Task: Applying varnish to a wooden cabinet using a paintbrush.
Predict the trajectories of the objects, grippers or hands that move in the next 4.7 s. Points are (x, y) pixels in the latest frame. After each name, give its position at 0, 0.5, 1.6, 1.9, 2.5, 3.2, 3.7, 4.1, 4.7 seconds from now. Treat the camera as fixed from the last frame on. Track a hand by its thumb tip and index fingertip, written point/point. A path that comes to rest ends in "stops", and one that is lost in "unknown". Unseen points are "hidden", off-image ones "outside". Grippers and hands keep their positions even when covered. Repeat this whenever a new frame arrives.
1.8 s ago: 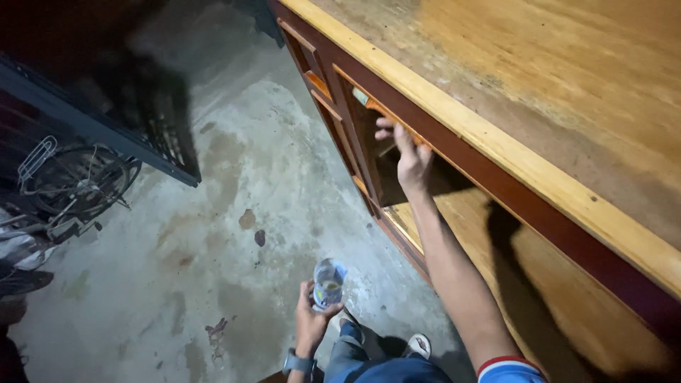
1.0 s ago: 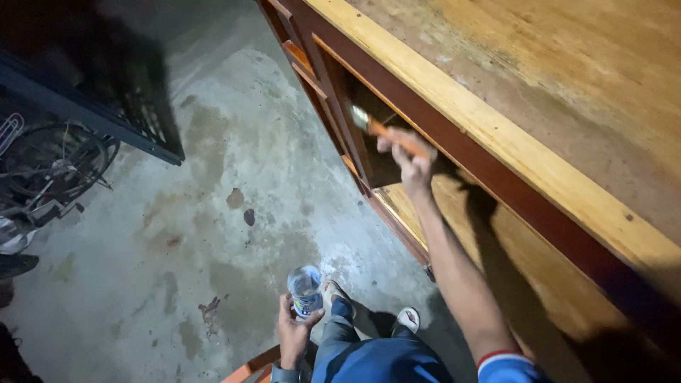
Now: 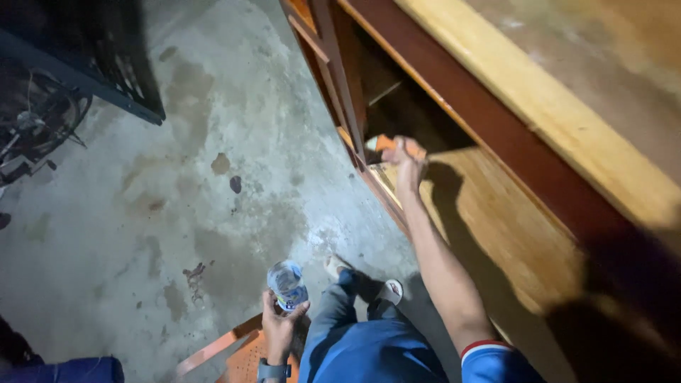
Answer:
orange-handled paintbrush: (392, 146) (391, 167) (393, 67) (384, 97) (379, 121) (382, 152) (384, 164) (384, 169) (393, 194)
cut-off clear plastic bottle with blue label: (288, 286) (284, 273) (275, 253) (275, 269) (270, 262) (252, 221) (239, 228) (249, 223) (281, 208)
left hand: (307, 302)/(284, 291) (301, 290)/(280, 277) (293, 269)/(271, 255) (293, 284)/(272, 272) (284, 279)/(267, 264) (260, 242)/(250, 225) (248, 248)/(236, 230) (256, 243)/(246, 222) (288, 227)/(279, 205)
right hand: (399, 140)/(398, 139) (397, 165)/(396, 168) (423, 94)/(401, 88) (402, 113)/(399, 100) (393, 137)/(391, 128) (390, 165)/(392, 155) (388, 165)/(386, 161) (385, 167)/(381, 167) (399, 194)/(401, 190)

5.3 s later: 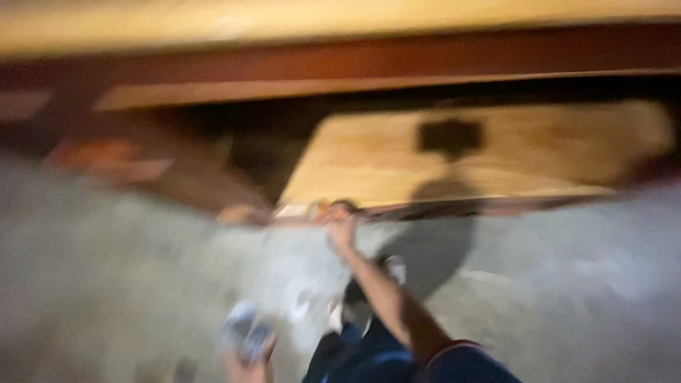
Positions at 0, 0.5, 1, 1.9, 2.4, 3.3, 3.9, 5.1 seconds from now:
orange-handled paintbrush: (322, 212) (508, 241) (599, 291) outside (625, 185) outside outside (675, 171)
cut-off clear plastic bottle with blue label: (248, 333) (350, 248) (505, 230) (562, 193) (564, 165) (600, 170) (587, 175) (501, 175)
left hand: (293, 305)/(260, 292) (359, 271)/(340, 241) (485, 235)/(502, 203) (561, 195)/(566, 159) (550, 164)/(590, 132) (582, 182)/(587, 160) (576, 199)/(573, 176) (497, 201)/(489, 178)
right hand: (324, 214)/(323, 213) (533, 263)/(517, 247) (599, 312)/(606, 300) outside (618, 176)/(621, 175) outside outside (659, 171)/outside

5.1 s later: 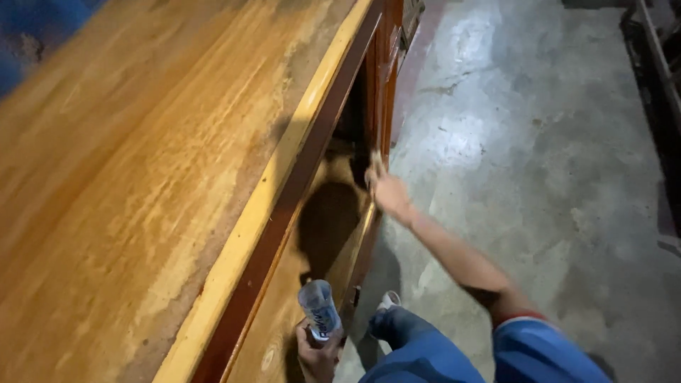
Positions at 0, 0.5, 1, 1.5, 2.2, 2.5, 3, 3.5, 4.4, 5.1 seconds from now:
orange-handled paintbrush: (378, 170) (380, 164) (384, 116) (371, 142) (377, 232) (409, 318) (397, 347) (434, 272) (375, 174) (371, 141)
cut-off clear plastic bottle with blue label: (319, 310) (325, 308) (323, 318) (305, 349) (314, 328) (321, 303) (365, 347) (383, 313) (348, 377) outside
left hand: (341, 330)/(318, 321) (347, 327)/(324, 319) (346, 337)/(321, 328) (332, 362)/(304, 360) (333, 344)/(301, 330) (325, 315)/(297, 294) (364, 361)/(352, 331) (393, 334)/(364, 312) outside outside
right hand: (373, 178)/(370, 161) (385, 187)/(380, 180) (384, 141)/(384, 140) (371, 161)/(371, 156) (386, 235)/(386, 223) (429, 338)/(432, 320) (388, 349)/(389, 352) (447, 257)/(437, 263) (365, 195)/(366, 182) (362, 172)/(362, 154)

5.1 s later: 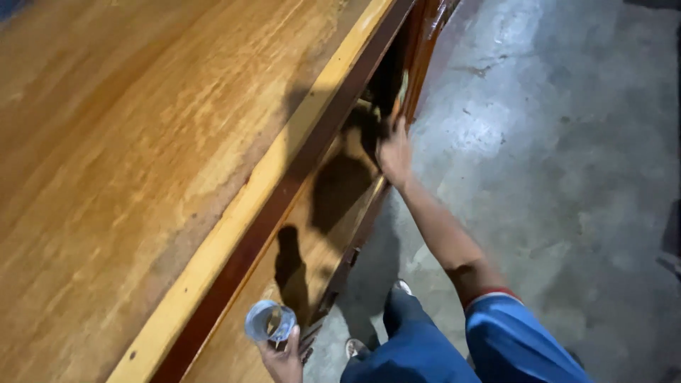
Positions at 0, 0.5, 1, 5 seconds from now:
orange-handled paintbrush: (397, 106) (415, 108) hidden (391, 127)
cut-off clear plastic bottle with blue label: (270, 322) (395, 193) (498, 181) hidden
left hand: (296, 328)/(267, 321) (377, 198)/(360, 175) (453, 187)/(457, 159) (307, 279)/(321, 287)
right hand: (383, 138)/(386, 119) (404, 118)/(411, 119) (448, 213)/(453, 200) (372, 142)/(384, 132)

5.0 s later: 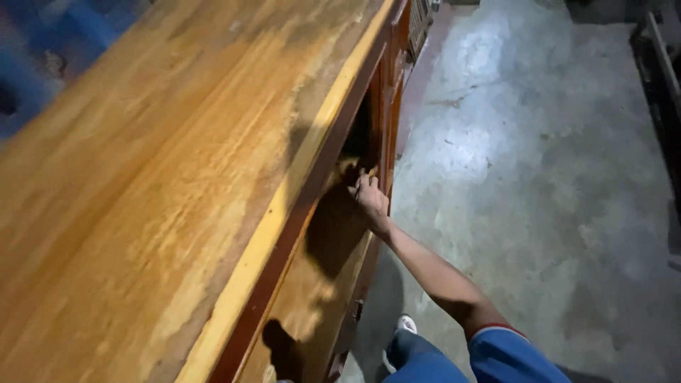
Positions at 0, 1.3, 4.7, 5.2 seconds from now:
orange-handled paintbrush: (369, 174) (434, 259) outside (352, 147)
left hand: (302, 349)/(318, 355) (374, 243)/(376, 215) unknown
right hand: (353, 191)/(363, 179) (435, 263)/(440, 256) outside (373, 172)/(376, 166)

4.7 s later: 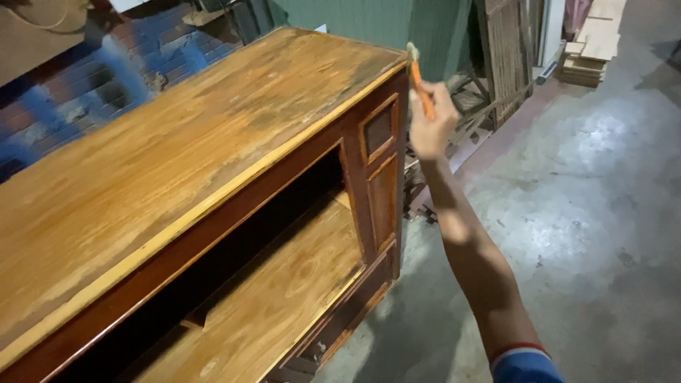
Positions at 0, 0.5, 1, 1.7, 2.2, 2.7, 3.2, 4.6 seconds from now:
orange-handled paintbrush: (418, 81) (283, 211) (290, 210) (225, 266) outside outside outside outside
right hand: (414, 91)/(418, 85) (295, 236)/(297, 233) (316, 214)/(321, 212) (245, 290)/(251, 286) outside outside outside outside

